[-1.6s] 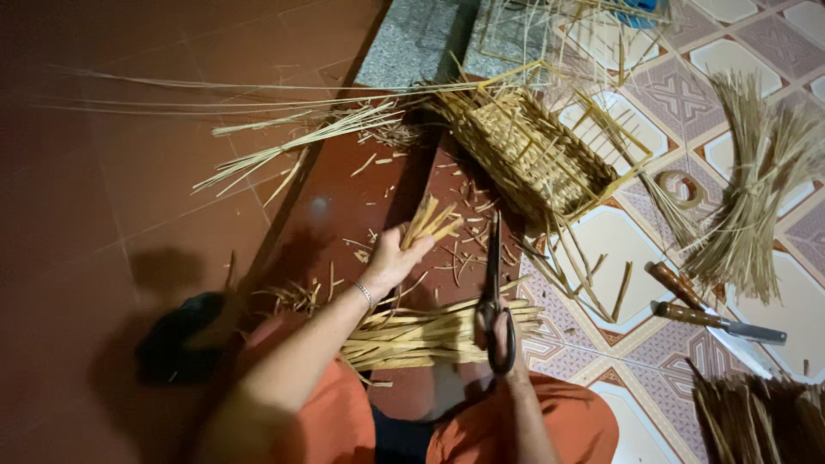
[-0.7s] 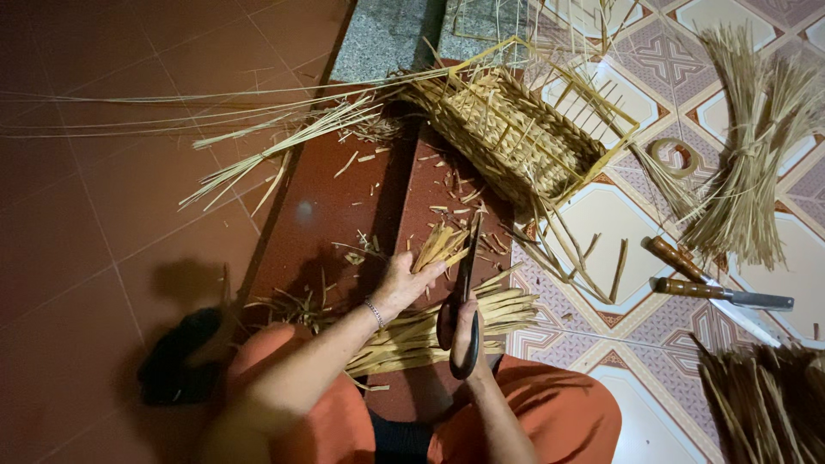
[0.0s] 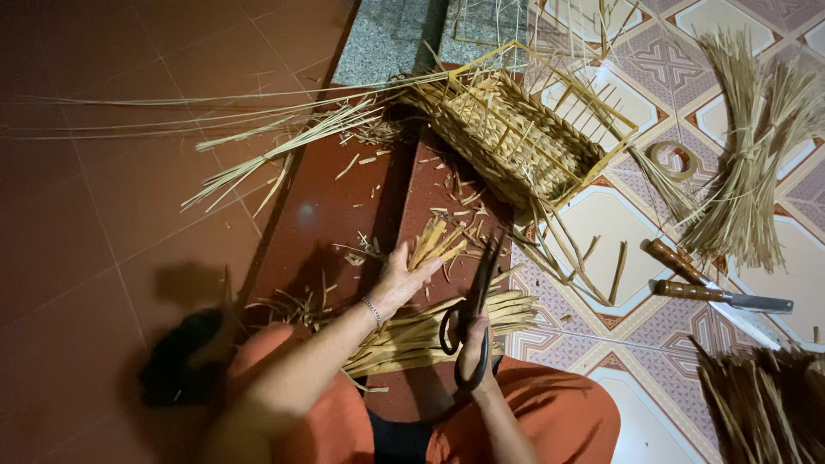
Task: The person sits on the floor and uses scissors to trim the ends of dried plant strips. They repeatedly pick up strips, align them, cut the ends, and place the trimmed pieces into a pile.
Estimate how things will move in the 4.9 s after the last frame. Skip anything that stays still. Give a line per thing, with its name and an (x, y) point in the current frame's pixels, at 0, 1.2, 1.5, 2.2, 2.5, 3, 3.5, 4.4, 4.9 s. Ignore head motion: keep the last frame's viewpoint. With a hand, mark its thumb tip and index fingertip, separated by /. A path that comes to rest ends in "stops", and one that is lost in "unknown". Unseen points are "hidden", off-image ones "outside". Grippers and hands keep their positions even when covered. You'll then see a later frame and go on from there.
black metal scissors: (476, 309) (485, 311) (468, 317) (482, 348) stops
small bunch of dried plant strips: (419, 262) (420, 258) (389, 243) (436, 282) (457, 300) (485, 287) (767, 411) outside hidden
left hand: (438, 260)/(432, 250) (439, 260)/(430, 249) (410, 237)/(403, 250) (431, 295)/(439, 235) (437, 309)/(459, 256) (421, 291)/(405, 285) (393, 288)/(401, 248) (380, 310)/(381, 285) (394, 313)/(395, 291)
right hand: (482, 314)/(456, 291) (474, 302)/(484, 301) (469, 332)/(483, 310) (452, 318)/(463, 292) (474, 302)/(467, 300) (635, 311)/(613, 302) outside outside (778, 388)/(804, 379)

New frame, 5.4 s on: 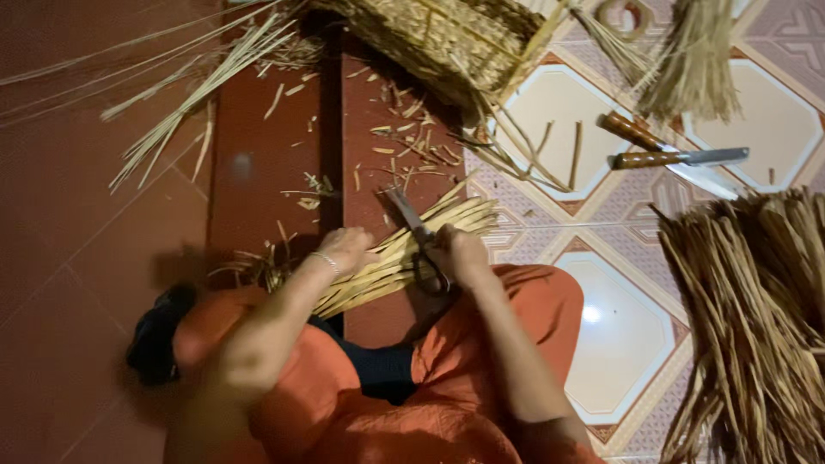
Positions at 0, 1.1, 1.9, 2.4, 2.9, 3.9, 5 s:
black metal scissors: (421, 241) (493, 203) (442, 227) (436, 236) (434, 227) (432, 252) (432, 252)
small bunch of long dried plant strips: hidden (386, 223) (369, 195) (380, 207) (381, 203) (389, 221) (390, 221)
left hand: (377, 258)/(367, 247) (387, 237)/(373, 221) (372, 209)/(375, 204) (385, 219)/(380, 210) (377, 212)/(372, 210) (380, 245)/(389, 241) (381, 236)/(387, 241)
right hand: (437, 261)/(449, 240) (496, 213)/(514, 215) (446, 240)/(463, 231) (441, 239)/(453, 234) (429, 236)/(432, 234) (448, 182)/(436, 182) (457, 178)/(449, 180)

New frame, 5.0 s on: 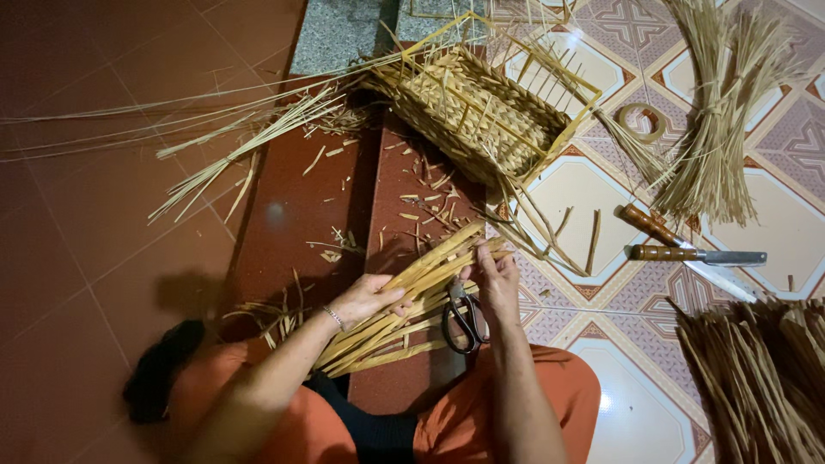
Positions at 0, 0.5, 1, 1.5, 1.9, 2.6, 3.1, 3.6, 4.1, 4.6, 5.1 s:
black metal scissors: (459, 307) (459, 307) (459, 307) (459, 307) (459, 307) (460, 281) (466, 284) (512, 252) (439, 287) (441, 278) (451, 279)
small bunch of long dried plant strips: (415, 277) (419, 286) (418, 282) (420, 288) (418, 289) (383, 248) (377, 243) (376, 244) (389, 255) (393, 259) (394, 261)
left hand: (404, 290)/(409, 295) (408, 295)/(415, 298) (414, 309)/(405, 282) (427, 320)/(416, 276) (432, 291)/(437, 293) (402, 246)/(402, 233) (398, 234)/(395, 232) (394, 233)/(393, 230) (410, 245)/(407, 246) (415, 251)/(411, 254) (414, 251)/(411, 252)
right hand: (483, 245)/(475, 246) (465, 255)/(466, 254) (459, 256)/(463, 251) (451, 263)/(454, 246) (446, 275)/(439, 249) (475, 308)/(481, 290) (462, 289)/(478, 272) (500, 270)/(522, 259) (453, 282)/(425, 277) (447, 280)/(431, 272) (462, 278)/(437, 282)

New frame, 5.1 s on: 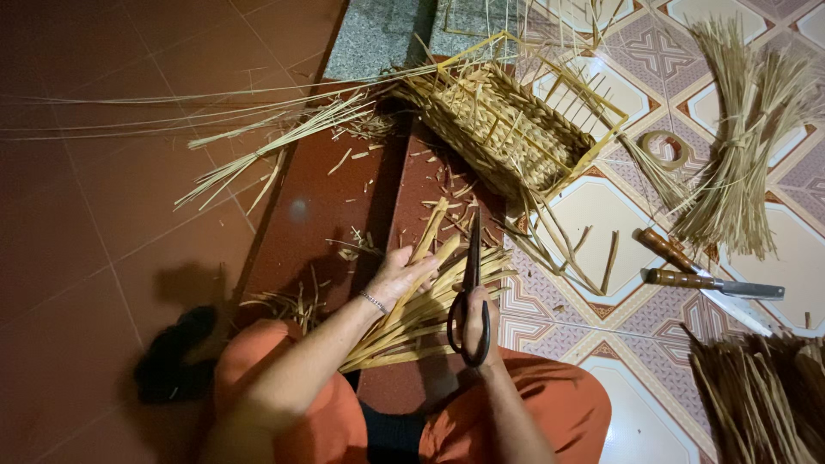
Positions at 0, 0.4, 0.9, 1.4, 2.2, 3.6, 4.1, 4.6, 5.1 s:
left hand: (436, 260)/(432, 261) (429, 249)/(426, 245) (426, 249)/(425, 245) (436, 265)/(426, 248) (424, 247)/(430, 252) (436, 262)/(435, 267) (430, 253)/(439, 263) (442, 272)/(436, 284) (443, 270)/(441, 283)
right hand: (482, 291)/(455, 293) (471, 299)/(444, 289) (474, 297)/(447, 284) (471, 297)/(445, 289) (472, 305)/(445, 290) (486, 295)/(460, 292) (468, 300)/(444, 291) (475, 297)/(453, 296) (482, 300)/(454, 301)

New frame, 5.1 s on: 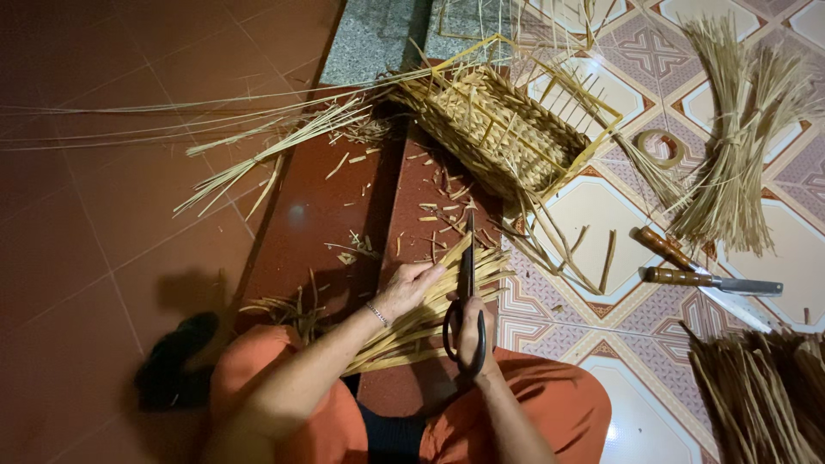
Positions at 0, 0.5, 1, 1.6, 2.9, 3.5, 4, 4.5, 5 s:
black metal scissors: (467, 296) (469, 292) (477, 295) (455, 317) stops
small bunch of long dried plant strips: (425, 277) (424, 279) (410, 258) (417, 259) (423, 275) (419, 243) (378, 239) (360, 251) (333, 271)
left hand: (440, 270)/(438, 283) (439, 278)/(433, 284) (428, 257)/(415, 249) (430, 269)/(428, 272) (434, 284)/(434, 218) (378, 211)/(399, 215) (293, 178)/(310, 181) (274, 170)/(285, 168) (277, 174)/(306, 171)
right hand: (478, 299)/(451, 301) (481, 295)/(454, 291) (467, 289)/(483, 290) (479, 290)/(491, 272) (447, 242)/(448, 249) (489, 264)/(483, 265) (526, 312)/(521, 320) (481, 327)/(474, 327) (452, 342)/(463, 331)

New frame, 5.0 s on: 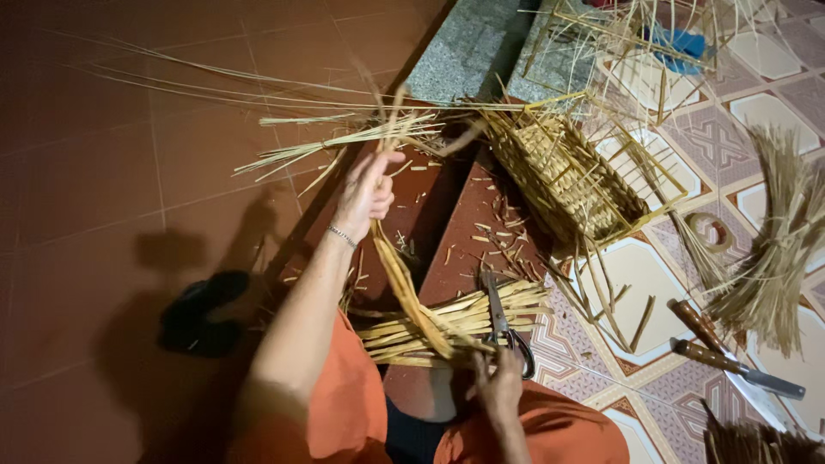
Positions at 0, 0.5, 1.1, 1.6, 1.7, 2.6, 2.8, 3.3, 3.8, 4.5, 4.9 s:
black metal scissors: (500, 327) (500, 322) (523, 325) (540, 340) (533, 342) (534, 311) (506, 322) (502, 315) (523, 316) (547, 317) (522, 320)
small bunch of long dried plant strips: (391, 258) (385, 248) (393, 253) (407, 255) (406, 258) (410, 257) (406, 253) (408, 263) (412, 269) (409, 276) (407, 276)
left hand: (380, 156)/(402, 160) (420, 196)/(429, 205) (427, 195)/(429, 202) (443, 205)/(449, 211) (443, 205)/(448, 211) (438, 203)/(450, 209) (427, 196)/(442, 202) (430, 208)/(446, 214) (429, 222)/(427, 235) (442, 245)/(449, 262) (447, 237)/(451, 246)
right hand: (477, 354)/(489, 347) (501, 347)/(512, 331) (513, 327)/(525, 317) (519, 346)/(495, 316) (517, 347)/(489, 317) (531, 316)/(498, 301) (505, 328)/(471, 313) (495, 318)/(468, 309) (521, 320)/(482, 310) (541, 320)/(505, 309) (506, 319)/(491, 316)

